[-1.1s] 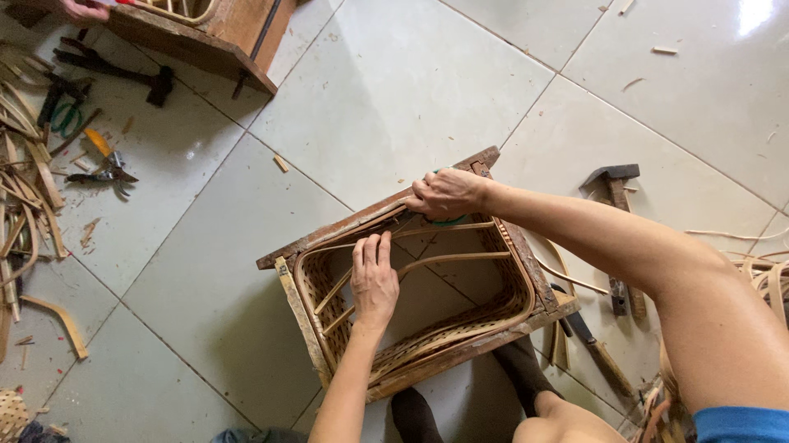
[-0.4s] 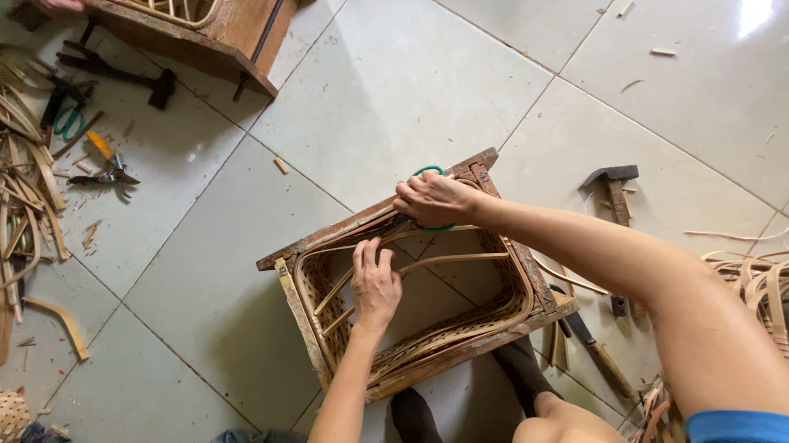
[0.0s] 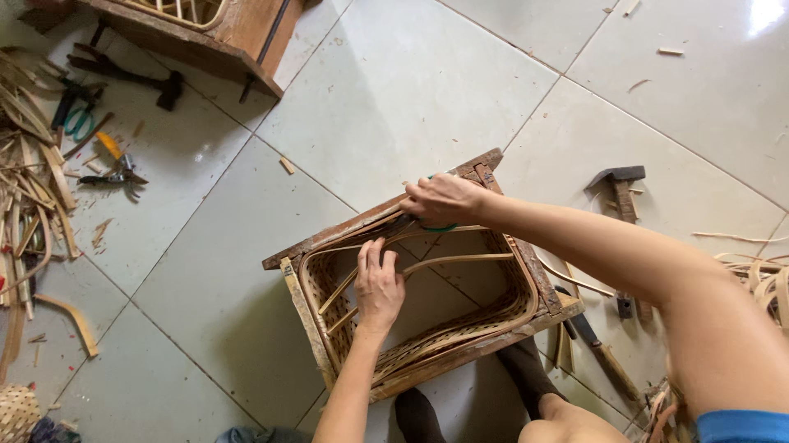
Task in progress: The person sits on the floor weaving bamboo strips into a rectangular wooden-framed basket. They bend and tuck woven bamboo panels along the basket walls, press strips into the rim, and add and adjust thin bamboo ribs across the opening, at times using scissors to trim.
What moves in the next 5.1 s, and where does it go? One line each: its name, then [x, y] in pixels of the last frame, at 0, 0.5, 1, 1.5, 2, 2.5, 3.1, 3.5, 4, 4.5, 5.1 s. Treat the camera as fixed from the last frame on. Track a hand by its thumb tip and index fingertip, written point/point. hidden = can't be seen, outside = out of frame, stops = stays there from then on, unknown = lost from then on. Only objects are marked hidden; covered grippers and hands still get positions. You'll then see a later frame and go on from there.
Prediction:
green-handled scissors: [417, 218] [414, 217] [413, 219] [406, 223] [402, 224] [397, 228] [397, 228] [390, 229] stops
right hand: [418, 211]/[417, 194] [412, 210]/[416, 201] [404, 217]/[408, 205] [404, 224]/[403, 204] [402, 225]/[397, 205] [396, 221]/[397, 206] [398, 237]/[397, 206] [393, 228]/[388, 205] [387, 224]/[389, 210] [386, 220]/[384, 209] [383, 228]/[386, 214]

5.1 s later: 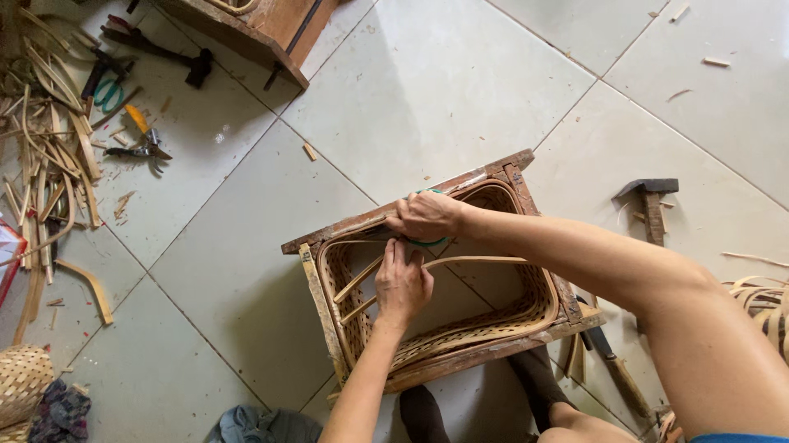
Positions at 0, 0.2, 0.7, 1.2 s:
right hand: [401, 224]/[405, 210] [401, 223]/[407, 209] [400, 219]/[406, 208] [386, 240]/[393, 211]

